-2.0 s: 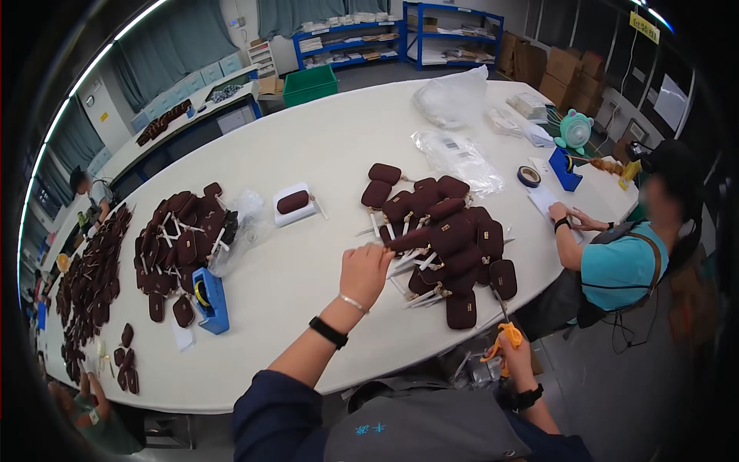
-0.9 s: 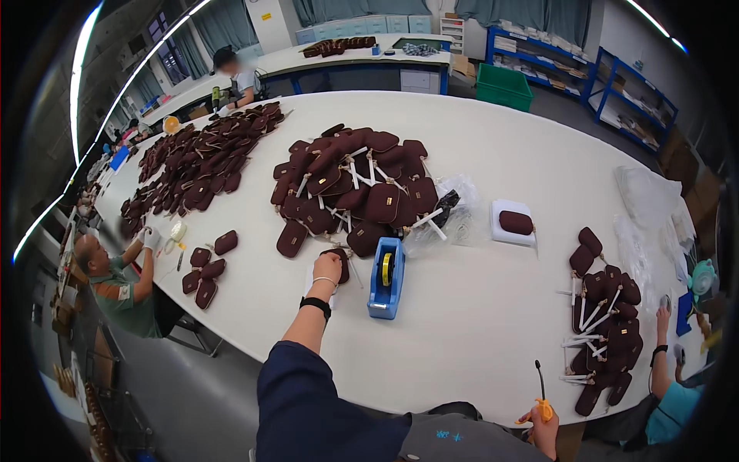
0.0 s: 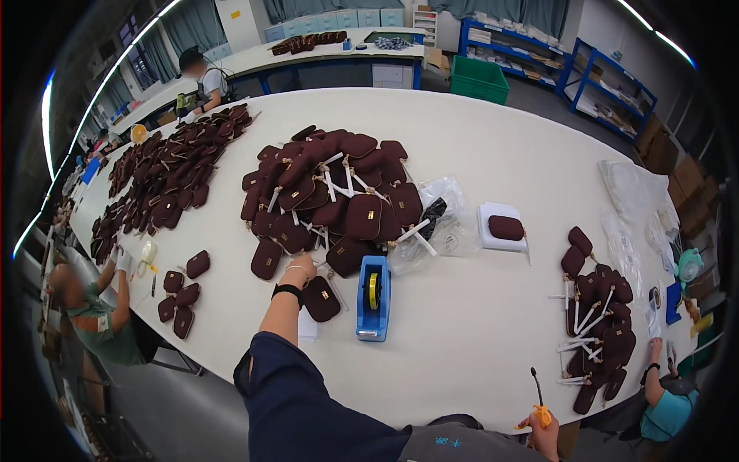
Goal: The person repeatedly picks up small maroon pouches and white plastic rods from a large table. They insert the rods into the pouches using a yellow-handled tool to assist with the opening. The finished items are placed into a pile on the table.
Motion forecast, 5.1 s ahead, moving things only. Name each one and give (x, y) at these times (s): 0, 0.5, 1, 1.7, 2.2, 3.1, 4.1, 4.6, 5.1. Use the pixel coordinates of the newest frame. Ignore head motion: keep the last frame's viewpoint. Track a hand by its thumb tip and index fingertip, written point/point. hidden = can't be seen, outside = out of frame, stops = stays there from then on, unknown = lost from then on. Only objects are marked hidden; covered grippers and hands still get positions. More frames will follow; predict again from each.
yellow-handled air gun: (543, 415) (541, 413) (542, 416) (487, 426) (472, 460) (610, 422) (565, 429) (551, 406) (467, 461)
maroon pouch with white strap: (346, 255) (346, 255) (348, 254) (368, 443) (461, 419) (597, 337) hidden hidden hidden
maroon pouch with white strap: hidden hidden hidden hidden hidden hidden hidden (290, 293) outside
left hand: (311, 269)/(308, 261) (297, 272)/(292, 264) (336, 267)/(328, 264) (349, 438)/(343, 440) outside (585, 321)/(576, 314) (352, 195)/(358, 195) (296, 295)/(287, 292) outside
right hand: (534, 414)/(532, 412) (530, 415)/(530, 410) (533, 416)/(529, 419) (486, 441)/(493, 434) outside/(492, 447) (608, 418)/(601, 420) (556, 428)/(555, 429) (539, 411)/(539, 410) outside/(482, 448)

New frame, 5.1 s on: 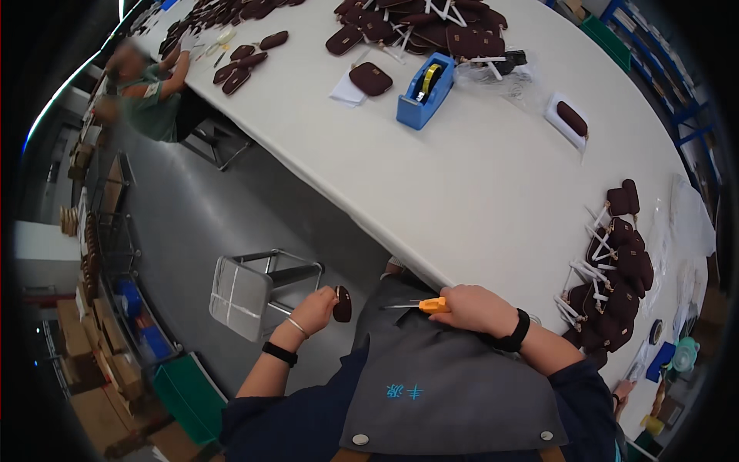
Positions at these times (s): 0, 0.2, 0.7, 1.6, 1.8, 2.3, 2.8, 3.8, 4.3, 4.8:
yellow-handled air gun: (432, 305) (425, 307) (548, 306) (556, 352) (550, 332) (540, 335) (538, 317) (470, 281) (405, 307) (417, 318)
maroon pouch with white strap: (342, 304) (361, 313) (454, 268) (593, 182) stops
pair of maroon pouches: hidden hidden hidden hidden hidden hidden outside (373, 208) (338, 358) (357, 354)
left hand: (338, 301)/(335, 300) (347, 329)/(348, 327) (428, 303)/(432, 299) (455, 58)/(453, 57) (419, 29)/(417, 25) (432, 7)/outside outside (344, 203)/(341, 204) (344, 367)/(342, 362) (360, 377)/(362, 373)
right hand: (437, 308)/(455, 298) (432, 313)/(448, 299) (540, 318)/(537, 321) (555, 344)/(546, 346) (548, 325)/(539, 327) (538, 319)/(535, 320) (528, 305)/(526, 310) (460, 294)/(477, 293) (410, 323)/(424, 309) (424, 336)/(444, 325)

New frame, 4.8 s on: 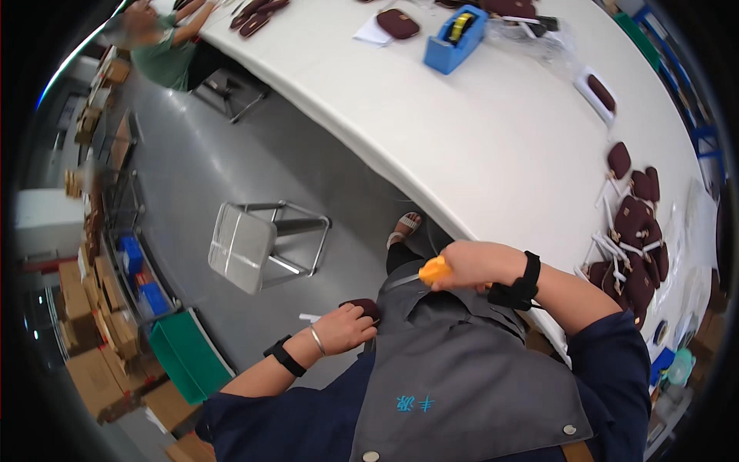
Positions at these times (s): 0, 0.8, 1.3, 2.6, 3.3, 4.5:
yellow-handled air gun: (434, 270) (567, 375) (561, 370) (550, 279) (546, 262) (449, 269)
pair of maroon pouches: (361, 310) (628, 247) (629, 218) stops
pair of maroon pouches: hidden hidden hidden outside outside (355, 277)
left hand: (363, 337)/(366, 332) (636, 257)/(642, 251) (611, 214)/(622, 202) outside outside (345, 282)/(340, 283)
right hand: (440, 292)/(462, 282) (562, 368)/(559, 366) (560, 362)/(556, 357) (543, 260)/(536, 269) (542, 248)/(530, 260) (453, 285)/(471, 275)

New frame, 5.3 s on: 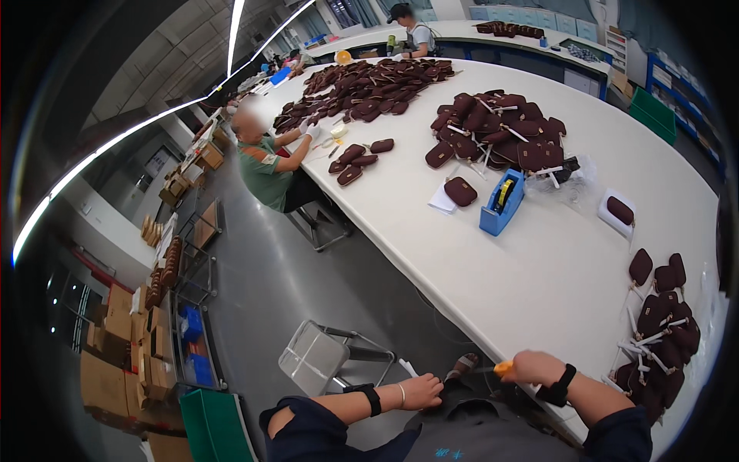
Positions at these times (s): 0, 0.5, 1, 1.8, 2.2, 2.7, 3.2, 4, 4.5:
yellow-handled air gun: (503, 368) (557, 365) (552, 393) (493, 399) (501, 399) (592, 454) outside (568, 405) (563, 405)
pair of maroon pouches: (436, 400) (450, 359) (467, 298) (430, 347) (435, 379) (622, 363) (692, 340) hidden hidden
left hand: (428, 404)/(429, 401) (427, 362)/(427, 360) (422, 314)/(429, 320) (398, 358)/(400, 365) (406, 389)/(400, 388) (585, 347)/(583, 342) (669, 339)/(675, 329) (479, 176)/(480, 175) (466, 148)/(461, 141)
right hand: (501, 384)/(523, 378) (546, 375)/(549, 383) (542, 399)/(545, 402) (497, 407)/(513, 402) (504, 413)/(516, 405) (585, 448)/(583, 449) outside (560, 402)/(556, 405) (555, 400)/(548, 409)

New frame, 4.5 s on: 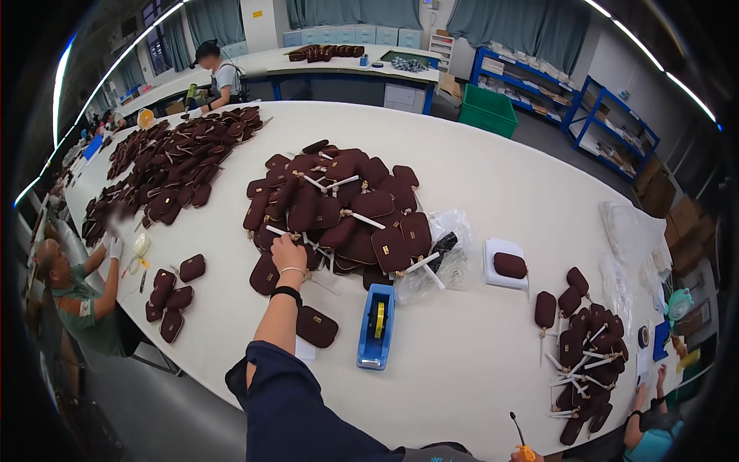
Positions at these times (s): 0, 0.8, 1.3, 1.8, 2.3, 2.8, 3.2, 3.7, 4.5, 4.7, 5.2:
yellow-handled air gun: (527, 452) (503, 439) outside outside (554, 461) outside outside outside (515, 452) (509, 430) (509, 447)
maroon pouch with white strap: (303, 211) (272, 301) outside outside (521, 448) (621, 323) (600, 315) hidden hidden hidden hidden
left hand: (296, 247)/(287, 237) (261, 318)/(270, 331) outside outside (500, 444)/(496, 443) (618, 319)/(611, 320) (579, 328)/(577, 321) (480, 315)/(474, 315) (345, 218)/(343, 212) (344, 217)/(342, 217) (277, 227)/(270, 224)
right hand: (517, 454)/(515, 459) (491, 447)/(494, 445) outside outside outside outside outside outside (504, 461)/(504, 456) (506, 459)/(505, 455) (500, 457)/(501, 457)

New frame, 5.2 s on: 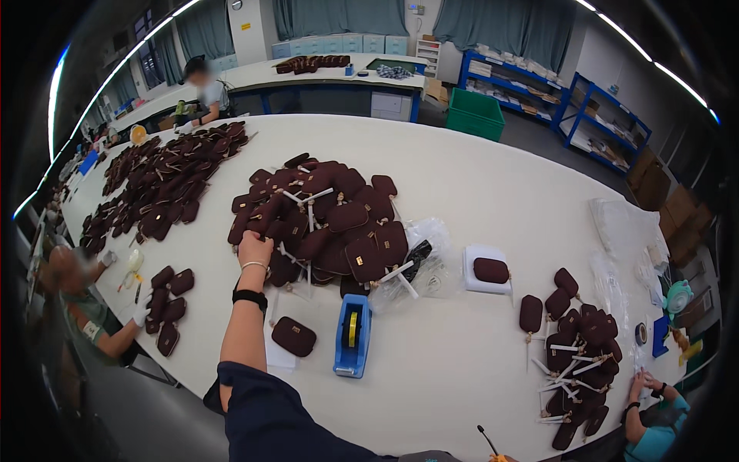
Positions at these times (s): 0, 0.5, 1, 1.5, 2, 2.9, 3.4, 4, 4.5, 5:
yellow-handled air gun: (498, 456) (446, 460) outside (537, 443) outside (513, 459) outside (515, 456) outside outside
maroon pouch with white strap: (264, 216) (281, 456) outside outside (627, 353) hidden hidden hidden hidden hidden
maroon pouch with white strap: (365, 259) (365, 259) (365, 259) (365, 259) (365, 259) (365, 259) (374, 256) (434, 389) outside outside
left hand: (265, 240)/(258, 238) outside outside outside (621, 354)/(619, 350) (356, 274)/(359, 275) (375, 269)/(378, 268) (378, 357)/(380, 372) outside outside
right hand: outside outside outside (529, 452)/(528, 456) outside outside/(502, 460) outside outside/(502, 461) outside outside

